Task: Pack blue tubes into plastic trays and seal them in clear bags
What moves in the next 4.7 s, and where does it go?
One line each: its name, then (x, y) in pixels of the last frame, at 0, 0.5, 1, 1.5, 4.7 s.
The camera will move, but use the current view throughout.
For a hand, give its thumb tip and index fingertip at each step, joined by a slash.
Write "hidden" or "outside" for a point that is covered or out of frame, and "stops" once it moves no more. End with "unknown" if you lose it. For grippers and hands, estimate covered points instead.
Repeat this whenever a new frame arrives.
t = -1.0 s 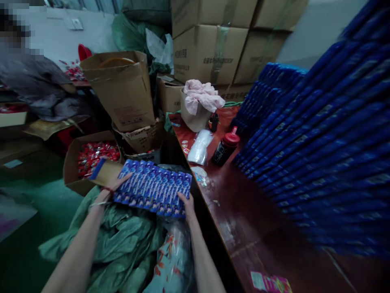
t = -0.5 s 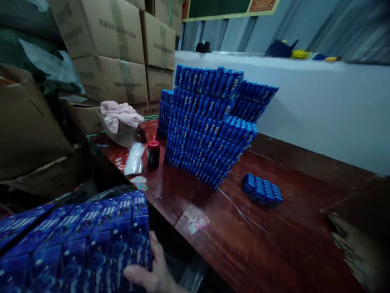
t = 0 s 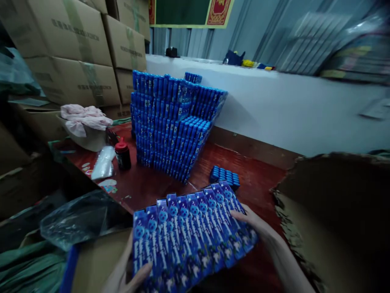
stack of blue printed flat cartons: (192, 236) (187, 210) (203, 197) (214, 187) (221, 158)
shallow blue cardboard tray: (97, 262) (124, 250) (161, 239) (189, 230) (203, 198)
pack of blue tubes: (224, 178) (228, 177) (243, 184) (258, 192) hidden
left hand: (148, 252)/(138, 226) (174, 248)/(143, 221) unknown
right hand: (229, 210)/(221, 205) (222, 162)/(216, 168) unknown

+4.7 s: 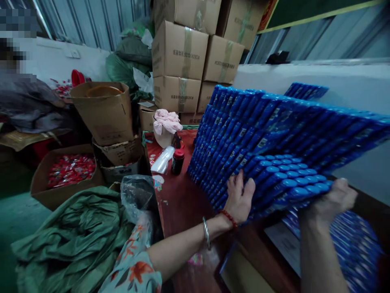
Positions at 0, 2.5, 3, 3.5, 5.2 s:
pack of blue tubes: (286, 183) (203, 235) stops
bundle of clear plastic bags: (163, 160) (141, 275) outside outside hidden

